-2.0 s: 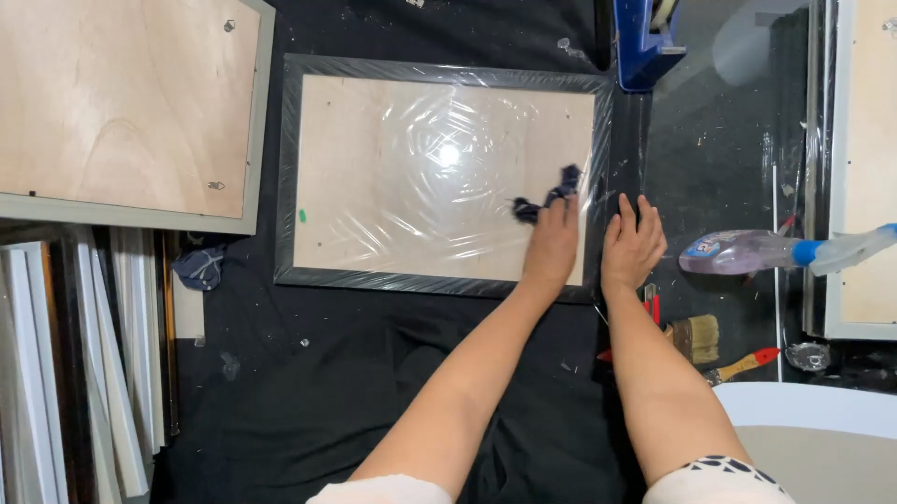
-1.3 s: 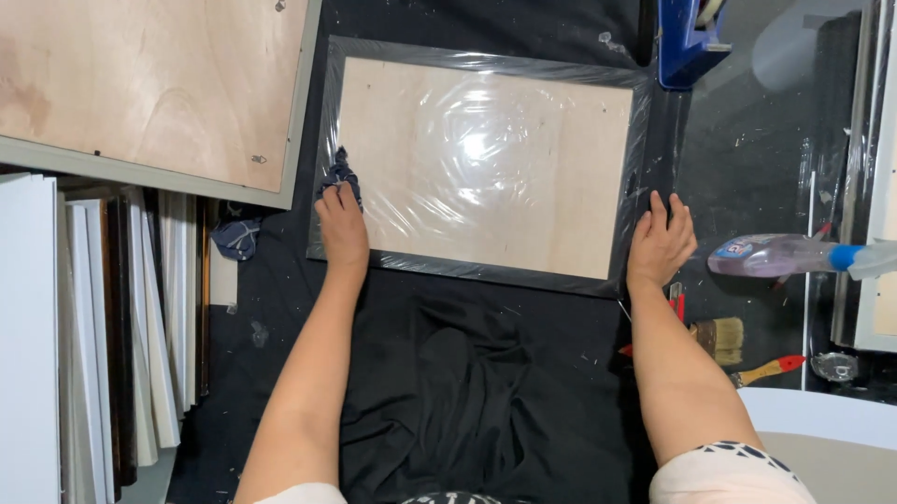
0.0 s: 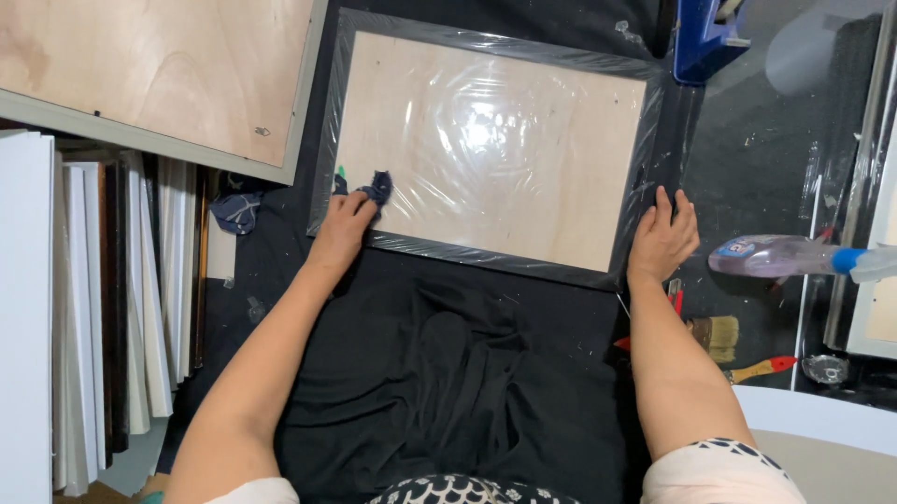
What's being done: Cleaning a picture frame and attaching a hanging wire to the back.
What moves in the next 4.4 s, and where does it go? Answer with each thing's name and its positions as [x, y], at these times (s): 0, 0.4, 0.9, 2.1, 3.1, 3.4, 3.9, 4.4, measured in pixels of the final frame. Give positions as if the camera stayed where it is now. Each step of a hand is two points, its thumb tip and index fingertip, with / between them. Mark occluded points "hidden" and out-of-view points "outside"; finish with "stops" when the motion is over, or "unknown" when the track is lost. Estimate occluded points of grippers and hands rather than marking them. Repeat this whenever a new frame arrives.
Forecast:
dark blue cleaning rag: [367, 190] [526, 228] [526, 231] [385, 49] [407, 47] [451, 205] [494, 64] [522, 230]
left hand: [363, 217]/[371, 212] [526, 254]/[533, 252] [522, 248]/[525, 249] [374, 70]/[385, 57] [419, 61]/[425, 53] [450, 227]/[458, 224] [495, 82]/[504, 70] [515, 253]/[522, 250]

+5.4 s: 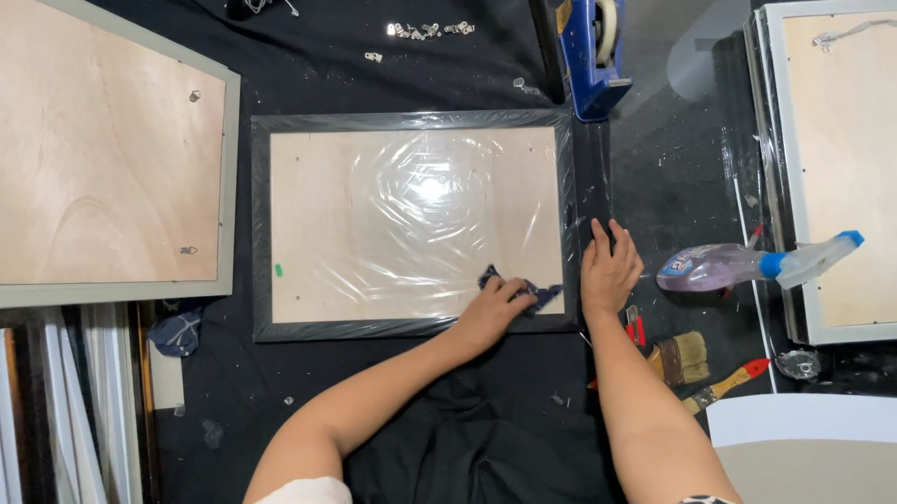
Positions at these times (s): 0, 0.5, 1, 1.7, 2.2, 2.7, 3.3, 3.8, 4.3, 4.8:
dark blue cleaning rag: [519, 290] [524, 133] [539, 299] [531, 164] [530, 290] [516, 133] [492, 253] [476, 184] [449, 223] [431, 206]
left hand: [522, 308]/[528, 302] [537, 135]/[543, 124] [544, 318]/[552, 310] [549, 180]/[557, 163] [538, 307]/[543, 299] [527, 140]/[534, 128] [489, 265]/[501, 252] [480, 198]/[489, 185] [448, 236]/[462, 219] [433, 226]/[443, 208]

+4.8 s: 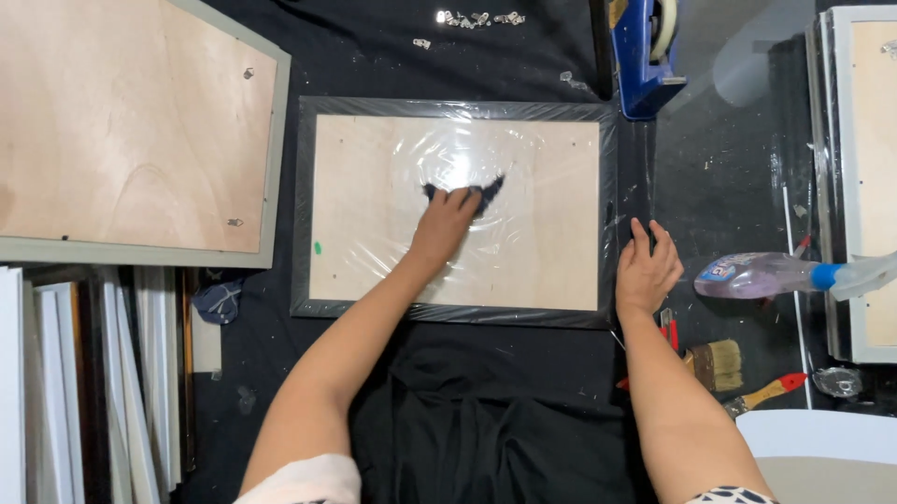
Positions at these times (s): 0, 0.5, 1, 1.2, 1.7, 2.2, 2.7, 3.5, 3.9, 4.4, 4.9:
dark blue cleaning rag: [465, 195] [435, 185] [432, 220] [417, 290] [385, 123] [357, 275] [337, 116] [407, 286] [501, 286] [585, 283] [435, 249]
left hand: [467, 214]/[477, 197] [436, 196]/[449, 178] [431, 243]/[443, 225] [410, 307]/[425, 291] [384, 131]/[390, 111] [335, 295]/[361, 272] [335, 120]/[337, 105] [406, 304]/[421, 288] [501, 306]/[513, 295] [601, 300]/[607, 292] [436, 266]/[448, 257]

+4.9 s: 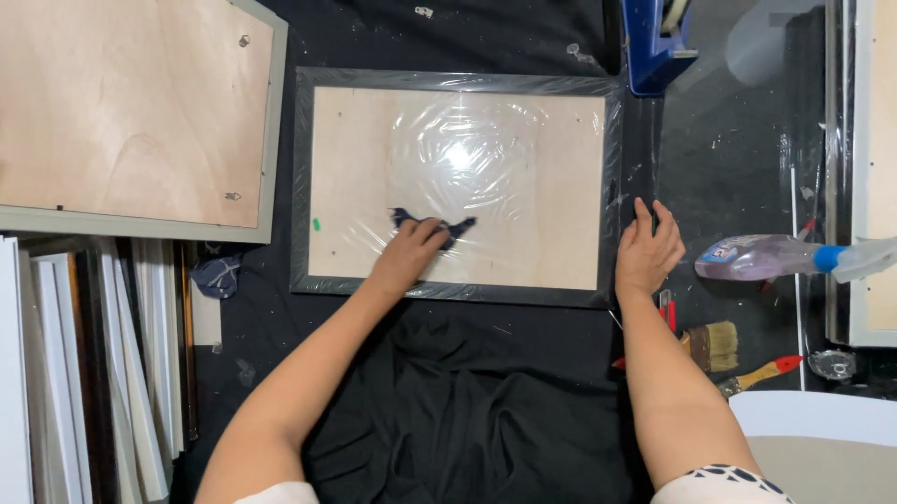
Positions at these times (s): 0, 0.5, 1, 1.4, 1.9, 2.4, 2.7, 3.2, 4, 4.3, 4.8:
dark blue cleaning rag: [433, 227] [368, 204] [583, 207] [479, 187] [335, 161] [571, 163] [551, 156] [321, 123] [598, 116] [437, 101] [330, 88]
left hand: [434, 244]/[446, 235] [379, 227]/[373, 205] [599, 238]/[596, 210] [476, 205]/[485, 186] [344, 179]/[337, 160] [576, 194]/[577, 167] [546, 176]/[549, 154] [314, 145]/[311, 125] [587, 146]/[598, 126] [425, 123]/[427, 103] [340, 112]/[325, 95]

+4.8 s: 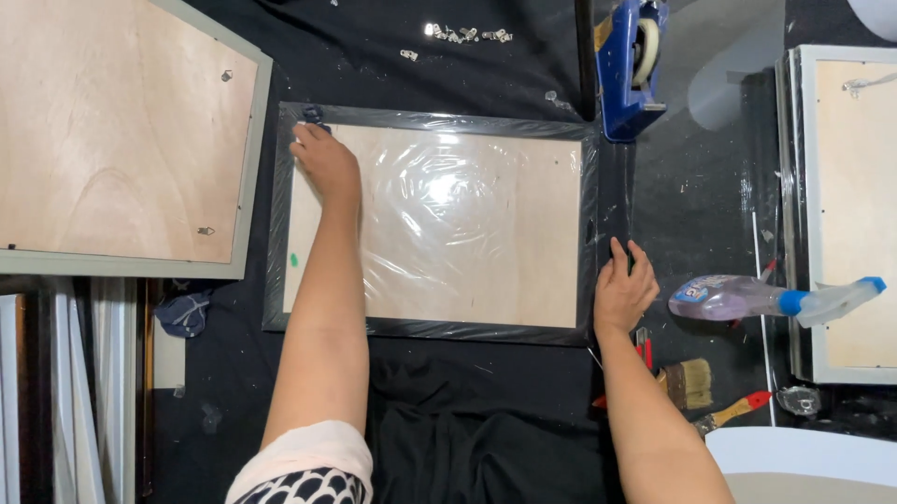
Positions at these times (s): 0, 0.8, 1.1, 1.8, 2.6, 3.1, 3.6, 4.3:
dark blue cleaning rag: [314, 122] [571, 164] [566, 303] [548, 145] [503, 243] [488, 190] [432, 262] [433, 285]
left hand: [324, 145]/[309, 128] [564, 189]/[569, 168] [547, 326]/[566, 305] [534, 148]/[545, 128] [489, 253]/[508, 240] [478, 206]/[490, 192] [414, 268]/[430, 255] [419, 300]/[436, 288]

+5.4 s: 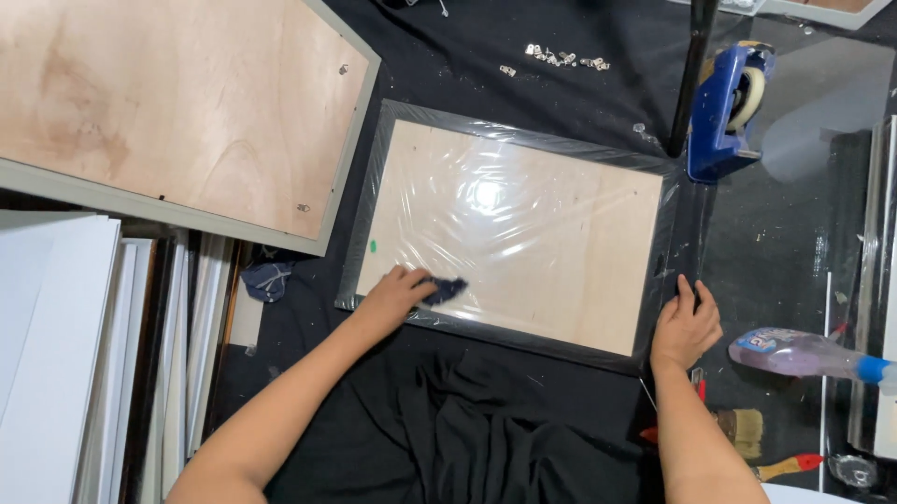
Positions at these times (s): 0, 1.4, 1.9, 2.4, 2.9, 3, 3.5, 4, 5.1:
dark blue cleaning rag: [439, 288] [411, 186] [406, 170] [359, 286] [482, 316] [447, 317] [468, 323] [622, 333] [400, 158]
left hand: [416, 296]/[433, 290] [389, 191]/[402, 178] [389, 187]/[399, 172] [340, 305]/[350, 289] [477, 341]/[491, 331] [436, 334]/[449, 332] [472, 343]/[468, 341] [642, 372]/[637, 371] [389, 170]/[393, 155]

